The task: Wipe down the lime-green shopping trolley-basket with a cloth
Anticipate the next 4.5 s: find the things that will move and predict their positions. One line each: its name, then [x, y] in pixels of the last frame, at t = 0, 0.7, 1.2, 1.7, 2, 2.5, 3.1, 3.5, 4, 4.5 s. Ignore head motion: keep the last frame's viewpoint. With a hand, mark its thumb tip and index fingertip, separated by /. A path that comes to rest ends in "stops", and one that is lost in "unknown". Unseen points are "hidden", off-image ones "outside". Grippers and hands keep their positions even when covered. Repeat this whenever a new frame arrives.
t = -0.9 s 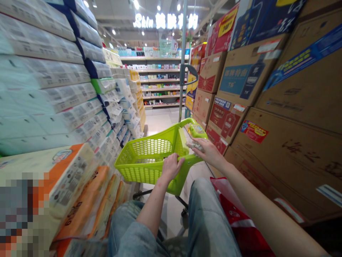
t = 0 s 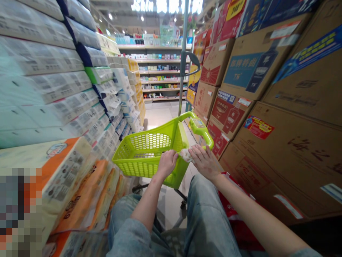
small greyish-white cloth: [186, 154] [197, 145] [199, 147] [183, 148] [180, 153] [190, 149] [202, 145] [191, 146] [180, 151] [203, 142]
left hand: [177, 153]/[177, 156] [180, 152]/[179, 155] [180, 154]/[179, 154] [176, 158]/[174, 152] [171, 159]/[170, 154] stops
right hand: [194, 160]/[189, 151] [196, 147]/[196, 144] [200, 151]/[199, 143] [186, 153]/[185, 145] [188, 156]/[183, 147] [196, 150]/[193, 141] [203, 147]/[198, 141] [189, 145]/[190, 143] [180, 152]/[176, 147] [206, 140]/[203, 137]

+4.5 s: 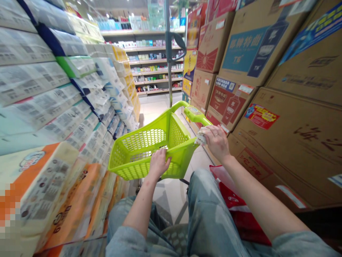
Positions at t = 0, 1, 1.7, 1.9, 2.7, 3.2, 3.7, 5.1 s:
small greyish-white cloth: [201, 138] [193, 140] [191, 150] [188, 153] [185, 140] [179, 142] [176, 144] [192, 134]
left hand: [169, 157]/[167, 152] [174, 149]/[169, 148] [174, 149]/[170, 147] [173, 149]/[170, 146] [163, 152]/[161, 151] [163, 151]/[161, 152] [163, 152]/[162, 153] [172, 155]/[169, 152]
right hand: [205, 136]/[201, 132] [193, 142]/[202, 133] [189, 151]/[187, 148] [189, 153]/[186, 152] [186, 140]/[182, 134] [179, 141]/[177, 139] [177, 143]/[177, 142] [190, 135]/[189, 134]

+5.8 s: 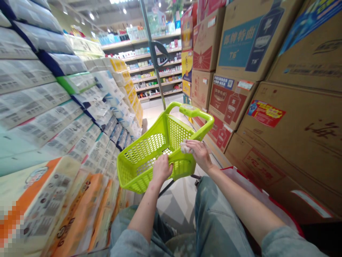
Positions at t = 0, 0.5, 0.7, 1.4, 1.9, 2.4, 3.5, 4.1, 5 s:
small greyish-white cloth: [186, 147] [181, 156] [180, 159] [196, 153] [200, 146] [199, 147] [189, 154] [187, 150] [195, 148]
left hand: [171, 164]/[168, 160] [174, 164]/[171, 160] [174, 163]/[172, 160] [177, 157]/[172, 159] [179, 156]/[174, 158] [177, 155]/[173, 157] [177, 153]/[173, 156] [175, 151]/[174, 156] [173, 151]/[172, 157]
right hand: [192, 148]/[185, 143] [183, 157]/[180, 153] [182, 160]/[177, 156] [201, 155]/[197, 150] [202, 144]/[205, 138] [199, 148]/[199, 144] [191, 155]/[191, 150] [187, 152]/[189, 148] [197, 150]/[196, 146]

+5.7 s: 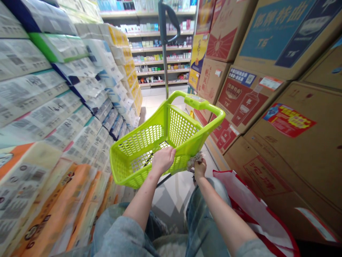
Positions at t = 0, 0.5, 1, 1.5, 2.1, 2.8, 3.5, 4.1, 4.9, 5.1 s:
lime-green shopping trolley: [161, 144] [161, 144] [161, 146] [160, 148] [161, 148] [158, 148] [158, 150] stops
small greyish-white cloth: [196, 160] [191, 158] [189, 157] [190, 160] [197, 146] [172, 163] [187, 157] [166, 168] [188, 157] [189, 156]
left hand: [175, 149]/[172, 154] [174, 149]/[172, 155] [174, 150]/[172, 155] [175, 151]/[172, 156] [170, 157]/[172, 158] [166, 154]/[169, 153] [158, 163]/[162, 163] [159, 163]/[164, 165] stops
right hand: [196, 159]/[196, 158] [192, 159]/[190, 154] [190, 157]/[188, 156] [193, 154]/[190, 156] [198, 142]/[198, 139] [173, 164]/[169, 160] [189, 157]/[187, 152] [168, 171]/[164, 166] [190, 157]/[187, 151] [191, 156]/[187, 152]

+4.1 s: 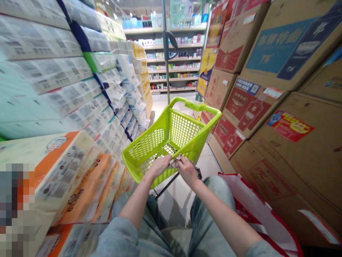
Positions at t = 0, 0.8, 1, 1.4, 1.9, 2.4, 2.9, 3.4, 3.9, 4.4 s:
small greyish-white cloth: [176, 162] [195, 156] [196, 156] [198, 155] [201, 139] [181, 158] [193, 146] [196, 142] [190, 136] [184, 142]
left hand: [171, 156]/[174, 159] [172, 157]/[174, 160] [172, 157]/[174, 160] [172, 157]/[174, 160] [175, 158]/[177, 160] [174, 155]/[176, 159] [174, 155]/[176, 158] [173, 154]/[177, 156] [173, 152]/[176, 155] [160, 161]/[160, 171]
right hand: [178, 165]/[174, 161] [197, 156]/[194, 150] [197, 155]/[194, 152] [200, 152]/[197, 151] [204, 140]/[201, 136] [183, 159]/[180, 155] [195, 146]/[192, 143] [198, 143]/[196, 141] [191, 138]/[191, 138] [186, 144]/[185, 142]

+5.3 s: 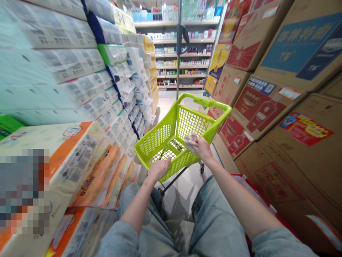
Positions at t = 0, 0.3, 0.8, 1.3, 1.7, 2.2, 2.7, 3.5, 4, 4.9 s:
small greyish-white cloth: [190, 141] [187, 143] [188, 143] [185, 145] [201, 134] [199, 147] [179, 162] [190, 154] [191, 166] [200, 166]
left hand: [170, 157]/[167, 169] [171, 158]/[168, 169] [173, 158]/[170, 169] [174, 158]/[171, 168] [173, 157]/[170, 168] [175, 158]/[172, 167] [174, 157]/[171, 167] [174, 155]/[171, 167] [177, 158]/[174, 162] [177, 158]/[174, 165]
right hand: [190, 143]/[193, 144] [189, 145]/[192, 146] [190, 148]/[192, 147] [189, 148]/[191, 148] [202, 138]/[204, 137] [198, 145]/[197, 146] [179, 165]/[177, 164] [190, 153]/[189, 154] [194, 162]/[193, 164] [199, 155]/[197, 157]

